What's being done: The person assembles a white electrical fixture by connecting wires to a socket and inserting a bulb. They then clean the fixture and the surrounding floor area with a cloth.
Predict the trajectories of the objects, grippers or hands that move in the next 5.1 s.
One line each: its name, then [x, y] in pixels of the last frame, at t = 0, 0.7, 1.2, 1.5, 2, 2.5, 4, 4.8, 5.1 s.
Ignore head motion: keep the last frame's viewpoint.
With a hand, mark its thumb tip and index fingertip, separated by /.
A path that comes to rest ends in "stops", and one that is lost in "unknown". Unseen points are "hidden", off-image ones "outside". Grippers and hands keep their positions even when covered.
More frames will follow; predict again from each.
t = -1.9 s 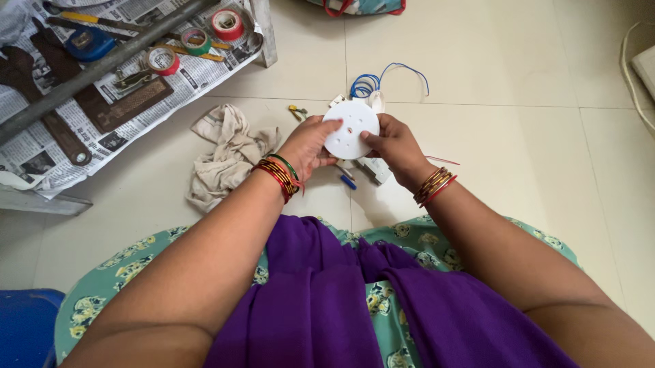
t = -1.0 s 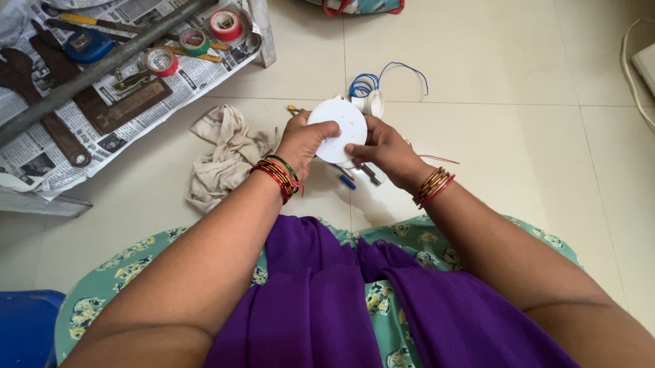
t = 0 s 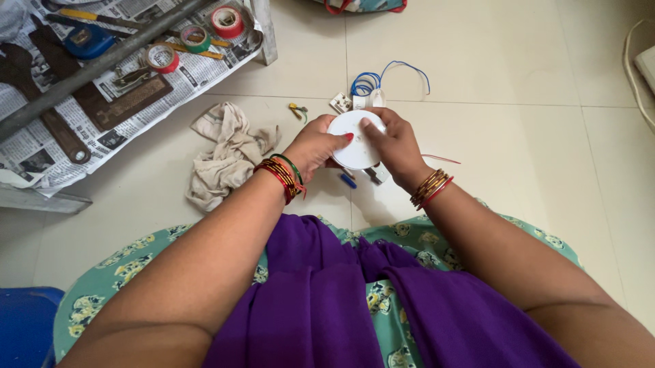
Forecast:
stack of round white plates: [357, 139] [326, 138] [317, 134] [334, 142] [340, 144] [342, 146] [356, 132] [356, 134] [355, 121]
left hand: [352, 136]/[349, 128] [321, 89]/[327, 110] [300, 81]/[325, 101] [325, 94]/[358, 105] [328, 89]/[363, 122] [355, 102]/[368, 120] [354, 120]/[362, 124] [359, 121]/[363, 126] [351, 105]/[364, 112]
right hand: [365, 122]/[362, 117] [336, 166]/[328, 118] [330, 161]/[332, 115] [327, 167]/[335, 104] [327, 174]/[335, 110] [329, 179]/[340, 112] [343, 173]/[360, 95] [341, 174]/[357, 98] [370, 116]/[372, 95]

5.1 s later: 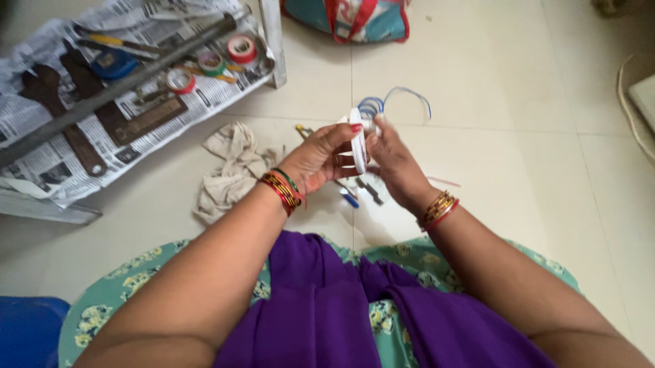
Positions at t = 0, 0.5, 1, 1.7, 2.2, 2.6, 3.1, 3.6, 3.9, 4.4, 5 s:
stack of round white plates: [358, 141] [363, 137] [372, 128] [255, 97] [187, 41] [176, 19] [179, 33] stops
grey circuit breaker: [372, 189] [372, 189] [372, 189] [372, 189] [372, 189] [372, 189] [372, 189] [372, 189] [372, 189] [373, 186] [349, 151]
left hand: [355, 127]/[367, 133] [365, 151]/[351, 105] [351, 139]/[345, 111] [218, 108]/[217, 93] [161, 58]/[151, 42] [171, 78]/[155, 49] [181, 92]/[161, 55] [261, 108]/[252, 68] [332, 140]/[328, 105] [343, 171]/[341, 146] [341, 157]/[340, 144]
right hand: [372, 137]/[375, 117] [372, 154]/[365, 149] [392, 142]/[389, 133] [273, 110]/[271, 94] [206, 46]/[199, 39] [187, 15]/[186, 14] [184, 22]/[180, 17] [301, 71]/[294, 50] [404, 138]/[395, 126] [375, 198]/[372, 165] [358, 176]/[360, 147]

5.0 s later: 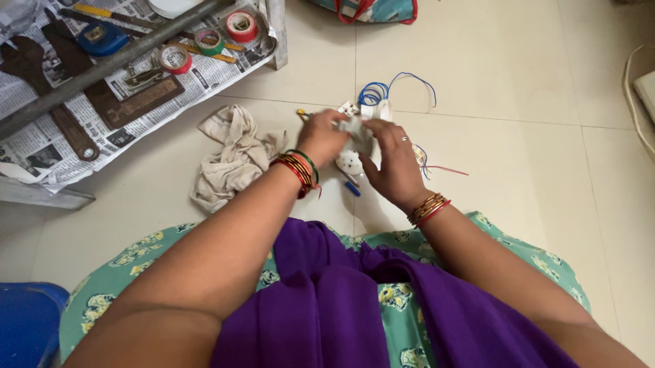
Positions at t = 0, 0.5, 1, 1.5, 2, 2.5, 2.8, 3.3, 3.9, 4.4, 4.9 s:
grey circuit breaker: [354, 131] [335, 115] [336, 118] [334, 122] [345, 128] [347, 128] [336, 129] stops
round white fixture base: [350, 163] [349, 158] [375, 146] [377, 145] [392, 121] [353, 138] [339, 138] stops
white bulb holder: [378, 111] [378, 111] [378, 111] [378, 111] [378, 111] [378, 111] [378, 111] [371, 137] [387, 132] [379, 139] [385, 141]
left hand: [346, 137]/[344, 124] [323, 117]/[317, 106] [322, 121]/[319, 109] [319, 124]/[316, 111] [335, 129]/[338, 118] [337, 124]/[339, 122] [325, 123]/[327, 122] [326, 124]/[327, 120] [327, 125]/[328, 122] stops
right hand: [364, 156]/[367, 125] [352, 195]/[345, 177] [393, 147]/[385, 140] [392, 141]/[390, 134] [406, 131]/[416, 121] [372, 143]/[367, 130] [382, 152]/[383, 121] [385, 139]/[386, 131] [397, 132]/[391, 124] [393, 141]/[387, 127] [398, 133]/[397, 125]

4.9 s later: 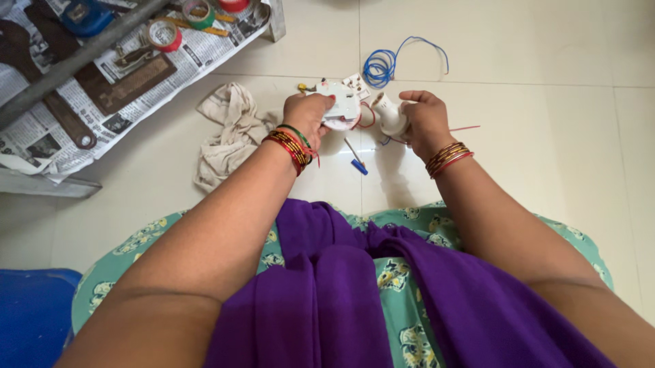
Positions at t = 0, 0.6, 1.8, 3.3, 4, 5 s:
grey circuit breaker: [340, 102] [326, 98] [329, 91] hidden hidden hidden
round white fixture base: [342, 114] [324, 96] hidden hidden hidden [343, 108]
white bulb holder: [390, 116] [364, 162] stops
coil of blue wire: [379, 67] [379, 67] [328, 86] [329, 112] [338, 111] [327, 111]
looped red wire: [366, 116] [360, 117] hidden [335, 92] [341, 85] [332, 89]
left hand: [333, 98]/[330, 95] [318, 88]/[315, 85] [328, 74]/[331, 79] [330, 81]/[336, 90] [345, 89]/[350, 91] [328, 102]/[323, 95]
right hand: [405, 107]/[403, 98] [377, 123]/[375, 115] [342, 112]/[337, 97] [342, 116]/[334, 85] [352, 109]/[346, 62] [396, 93]/[396, 87]

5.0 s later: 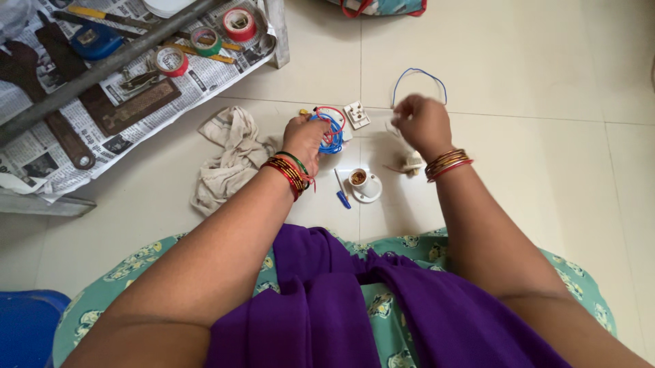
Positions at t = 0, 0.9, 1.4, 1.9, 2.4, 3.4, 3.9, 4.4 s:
long curved blue wire: [421, 71] [421, 71] [421, 71] [421, 71] [421, 71] [421, 71] [421, 71] [403, 72]
looped red wire: [332, 117] [332, 114] [339, 117] [338, 123] [331, 113] [319, 111] [320, 114] [328, 114]
short blue wire: hidden [353, 79] [380, 90] [369, 106] [364, 80] [332, 111] [341, 125] [351, 129]
white wire: [393, 127] [350, 115] [351, 109] [342, 128] [330, 138] [322, 138] [320, 140] [326, 141]
small beige transformer with leads: [412, 163] [384, 157] stops
left hand: [327, 125]/[322, 119] [332, 121]/[333, 122] [341, 125]/[342, 127] [333, 108]/[343, 118] [333, 122]/[331, 118] [321, 119]/[320, 115] [319, 123]/[313, 120] [328, 123]/[320, 119]
right hand: [394, 119]/[394, 113] [352, 110]/[350, 96] [357, 107]/[371, 93] [345, 131]/[353, 107] [354, 113]/[355, 100] [346, 119]/[347, 116] [394, 121]/[396, 118] [399, 132]/[399, 136]

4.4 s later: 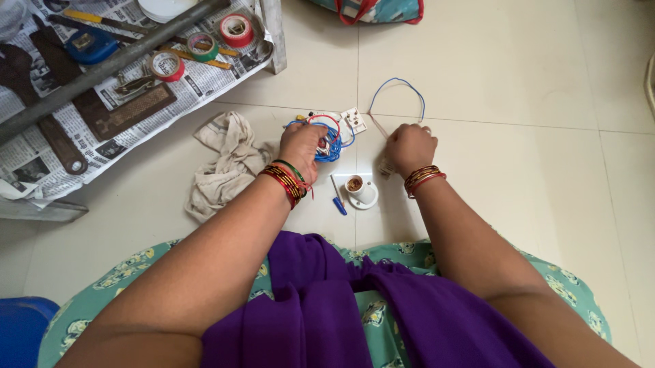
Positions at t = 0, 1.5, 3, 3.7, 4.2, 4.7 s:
round white fixture base: hidden hidden hidden hidden [293, 107] [277, 108]
coil of blue wire: [325, 142] [339, 148] [320, 137] [330, 142] [287, 124] [282, 124]
long curved blue wire: [400, 80] [353, 89] stops
looped red wire: [325, 121] hidden [315, 113] [330, 119] [288, 103] [284, 104]
short blue wire: [348, 136] [319, 106] [310, 102] [313, 103] hidden hidden
white wire: [323, 147] [337, 152] [321, 140] [328, 150] hidden hidden
left hand: [326, 129]/[318, 125] [345, 131]/[342, 126] [319, 122]/[310, 118] [337, 128]/[327, 123] [277, 121]/[263, 117] [273, 119]/[254, 112]
right hand: [396, 139]/[396, 143] [346, 123]/[342, 117] [334, 132]/[330, 126] [338, 143]/[352, 142] [345, 142]/[349, 123] [340, 144]/[338, 121]

